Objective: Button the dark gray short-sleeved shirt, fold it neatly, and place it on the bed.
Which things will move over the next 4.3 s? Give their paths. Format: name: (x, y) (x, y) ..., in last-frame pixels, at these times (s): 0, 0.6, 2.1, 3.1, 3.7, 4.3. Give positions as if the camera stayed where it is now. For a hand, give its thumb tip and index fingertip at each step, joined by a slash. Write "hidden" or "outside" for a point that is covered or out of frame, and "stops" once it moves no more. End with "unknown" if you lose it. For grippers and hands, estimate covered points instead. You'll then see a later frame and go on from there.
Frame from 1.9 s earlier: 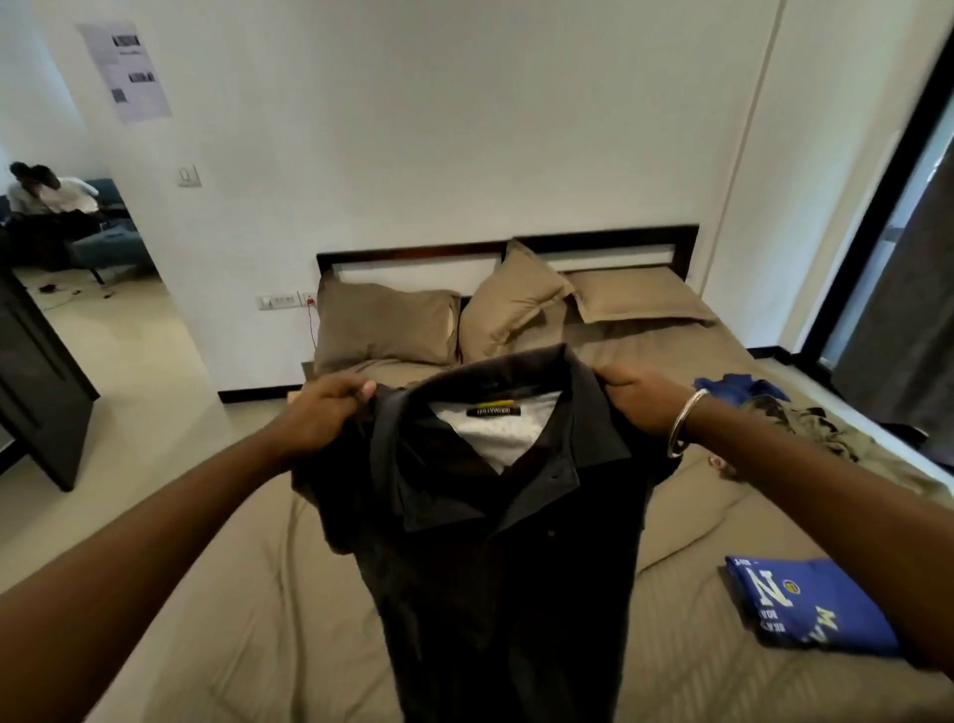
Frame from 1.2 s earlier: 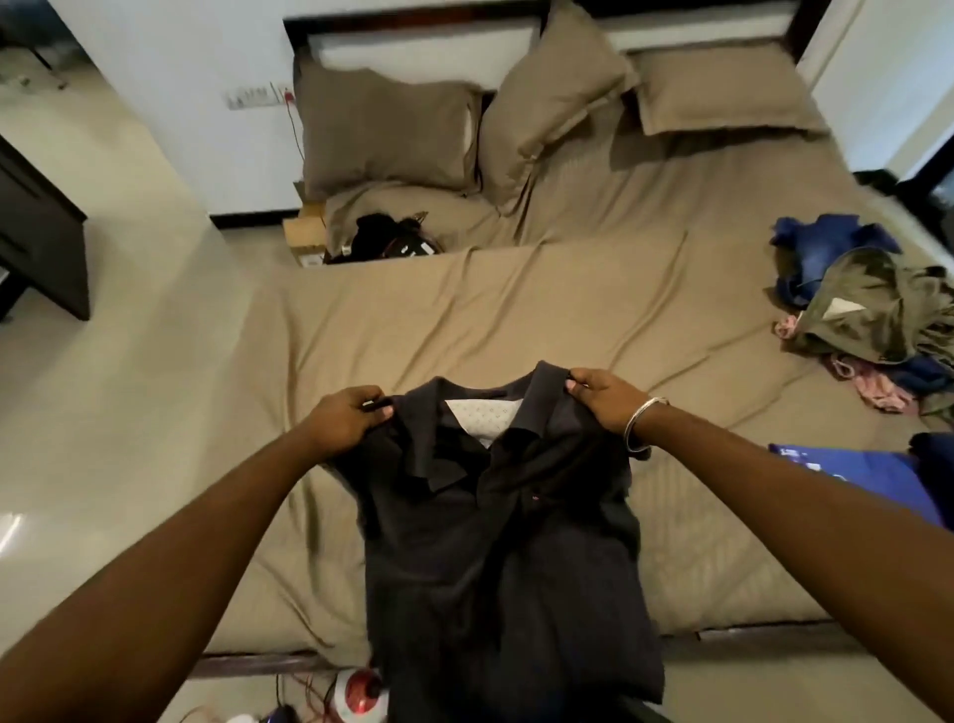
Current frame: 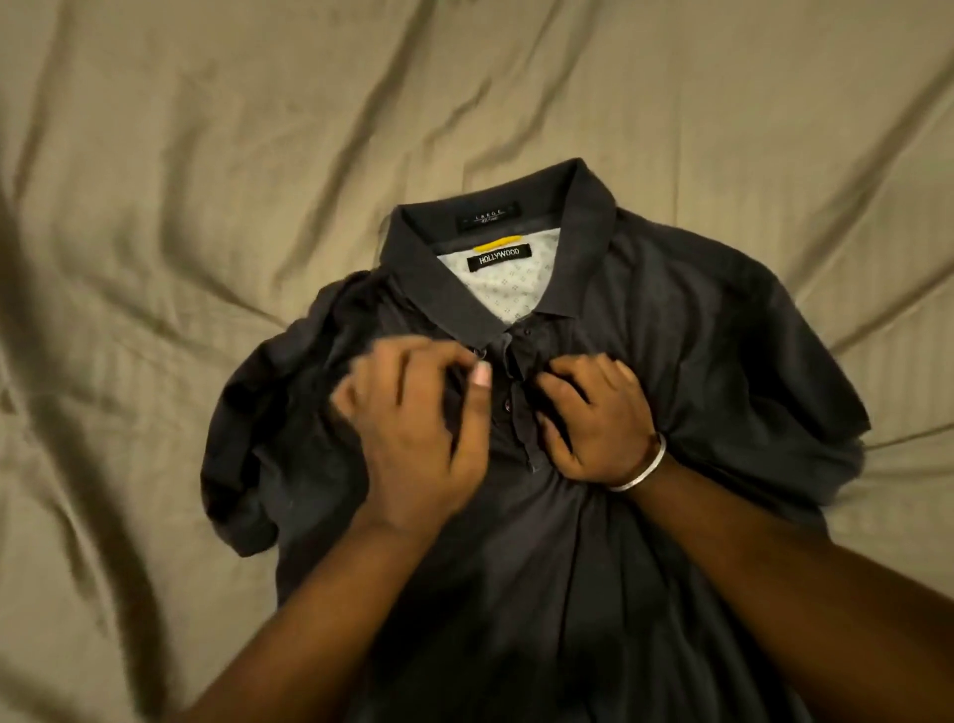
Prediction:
dark gray polo shirt: (529, 537) (539, 545) (542, 556) (542, 551) (540, 539) (535, 534)
left hand: (476, 367)/(461, 356) (498, 413)/(486, 394) (501, 410)/(495, 398) (493, 398)/(502, 395) (485, 347)/(473, 331) (476, 353)/(478, 354)
right hand: (537, 402)/(537, 367) (552, 397)/(507, 372) (515, 396)/(500, 384) (544, 376)/(529, 353) (552, 336)/(521, 319) (509, 347)/(490, 340)

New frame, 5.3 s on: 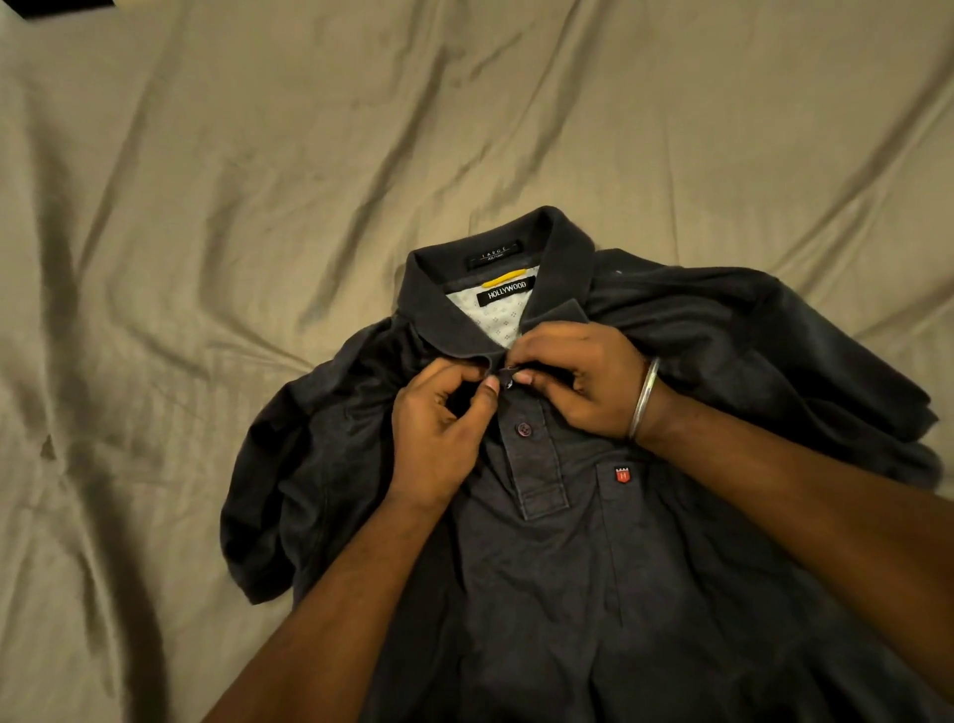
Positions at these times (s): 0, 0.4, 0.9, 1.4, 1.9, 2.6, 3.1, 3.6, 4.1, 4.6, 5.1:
dark gray polo shirt: (559, 574) (564, 574) (563, 579) (563, 578) (562, 578) (564, 578) (563, 560) (571, 535) (572, 545) (573, 530) (620, 520)
left hand: (493, 375)/(495, 381) (488, 376)/(484, 389) (489, 370)/(484, 393) (497, 381)/(490, 374) (489, 381)/(483, 386) (496, 365)/(496, 370) (360, 313)/(329, 301) (272, 249)/(289, 244) (476, 361)/(464, 300) (763, 372)/(732, 303) (760, 391)/(719, 311)
right hand: (518, 367)/(506, 356) (513, 362)/(502, 351) (512, 373)/(506, 355) (514, 368)/(506, 356) (511, 360)/(507, 339) (514, 352)/(510, 311) (604, 267)/(634, 234) (662, 165)/(682, 152) (750, 288)/(796, 282) (843, 259)/(863, 292) (905, 365)/(893, 373)

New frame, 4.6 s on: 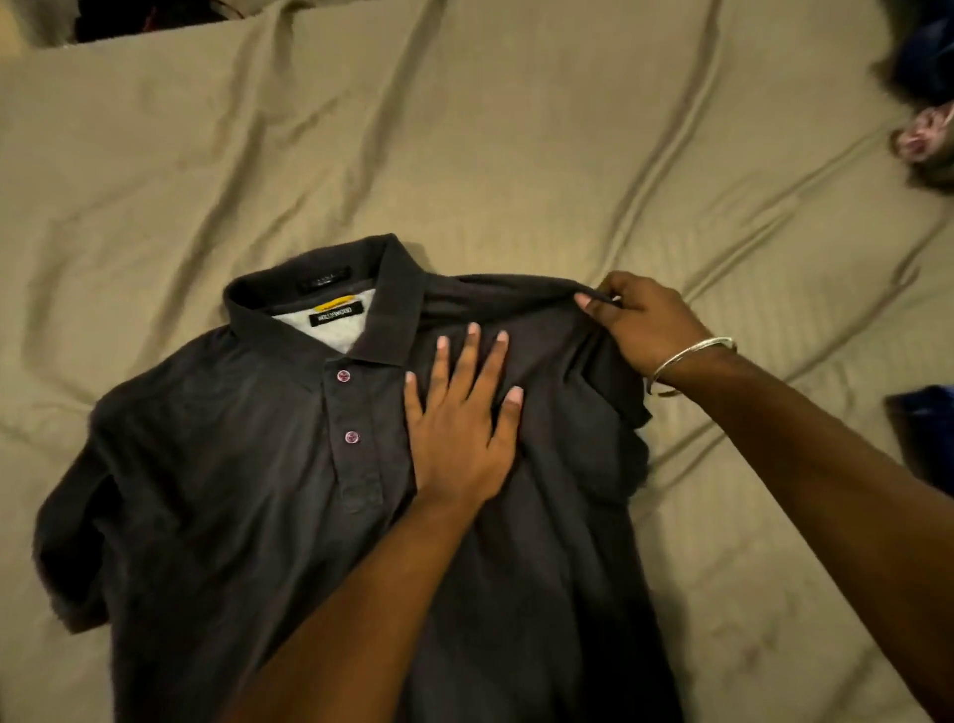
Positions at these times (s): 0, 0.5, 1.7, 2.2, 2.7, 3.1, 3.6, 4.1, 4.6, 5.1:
dark gray polo shirt: (370, 537) (399, 524) (478, 595) (485, 620) (389, 569) (396, 554) (378, 595) (397, 566) (369, 586) (364, 575)
left hand: (519, 390)/(501, 334) (526, 403)/(498, 339) (683, 406)/(655, 392) (710, 332)/(677, 336) (459, 613)/(457, 579) outside outside outside outside/(184, 676) (167, 652)/(86, 631)
right hand: (573, 295)/(592, 319) (614, 376)/(621, 380) (706, 707)/(690, 705) outside outside outside outside outside (442, 647)/(467, 577) (377, 564)/(423, 476)

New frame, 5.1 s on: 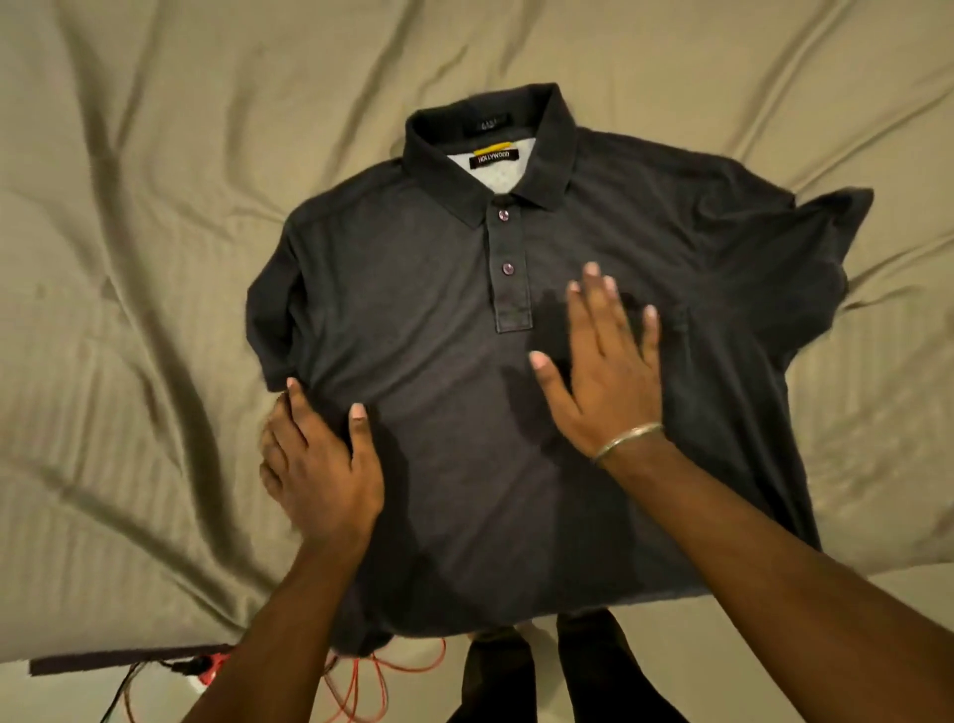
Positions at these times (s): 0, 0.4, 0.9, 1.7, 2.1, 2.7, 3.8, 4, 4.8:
dark gray polo shirt: (519, 365) (526, 363) (515, 365) (596, 351) (719, 312) (711, 323) (741, 313) (738, 323) (667, 339)
left hand: (353, 407)/(288, 384) (290, 311)/(271, 328) (247, 339)/(246, 345) (487, 250)/(501, 239) (734, 207)/(736, 189) (803, 136)/(806, 141) (916, 183)/(883, 173) (902, 194)/(871, 186) (619, 157)/(592, 149)
right hand: (537, 350)/(577, 285) (476, 314)/(522, 253) (481, 314)/(524, 255) (529, 296)/(531, 257) (681, 304)/(759, 226) (813, 244)/(807, 246) (829, 241)/(814, 259) (877, 261)/(869, 279) (786, 199)/(786, 193)

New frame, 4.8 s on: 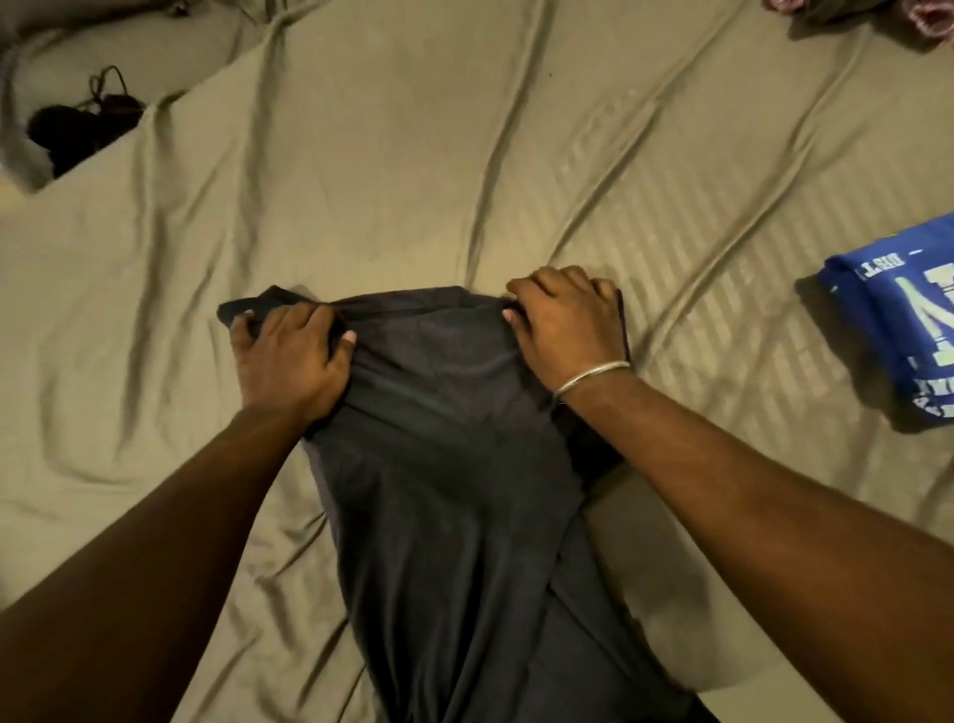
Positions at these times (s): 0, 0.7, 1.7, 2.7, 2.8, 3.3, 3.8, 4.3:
dark gray polo shirt: (455, 484) (461, 473) (455, 472) (459, 486) (458, 469) (456, 494) (446, 491) (456, 506)
left hand: (346, 331)/(329, 325) (359, 309)/(337, 286) (492, 398)/(478, 351) (480, 479)/(465, 431) (459, 550)/(440, 504) (381, 706)/(385, 718) (400, 710)/(399, 719) outside
right hand: (513, 309)/(516, 299) (555, 287)/(566, 284) (533, 571)/(534, 584) outside/(695, 716) outside/(712, 704) (646, 688)/(658, 687) (611, 570)/(633, 598) (657, 694)/(660, 681)

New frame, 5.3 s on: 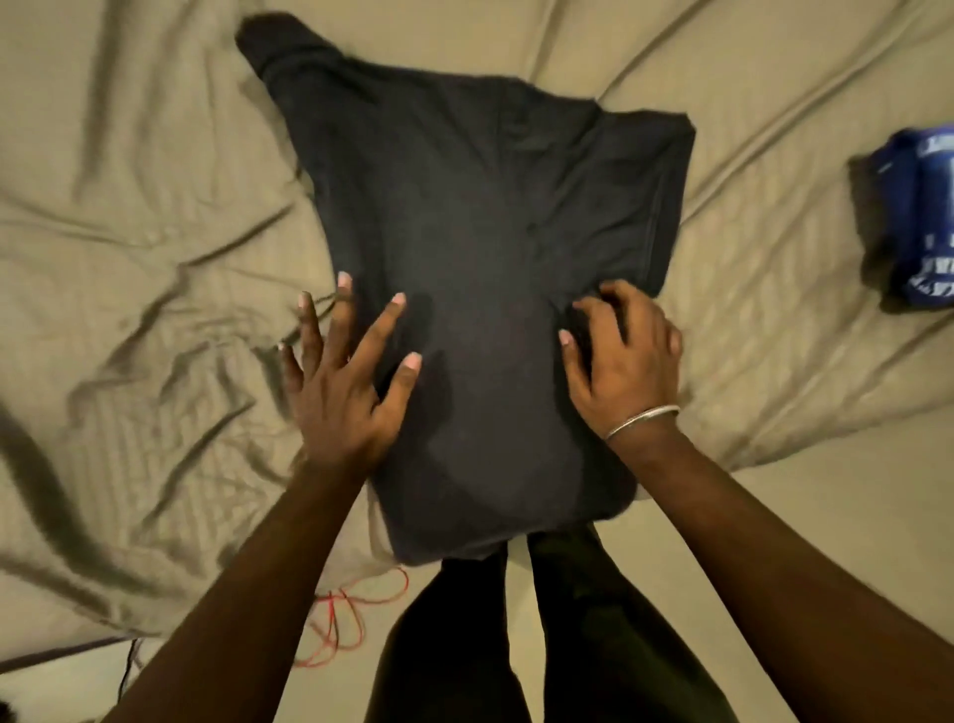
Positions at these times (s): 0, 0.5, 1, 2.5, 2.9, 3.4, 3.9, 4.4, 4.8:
dark gray polo shirt: (477, 291) (476, 295) (470, 305) (446, 342) (447, 339) (447, 339) (458, 353) (465, 358) (457, 349)
left hand: (411, 358)/(391, 298) (398, 360)/(345, 297) (399, 357)/(348, 295) (417, 196)/(409, 235) (399, 239)/(399, 211) (393, 216)/(409, 152) (439, 280)/(396, 180) (553, 395)/(583, 357) (537, 361)/(536, 352)
right hand: (570, 330)/(584, 304) (607, 200)/(650, 222) (622, 212)/(641, 187) (458, 353)/(459, 325) (466, 355)/(463, 297) (457, 372)/(439, 331) (529, 416)/(544, 371) (586, 514)/(607, 513) (575, 555)/(588, 548)

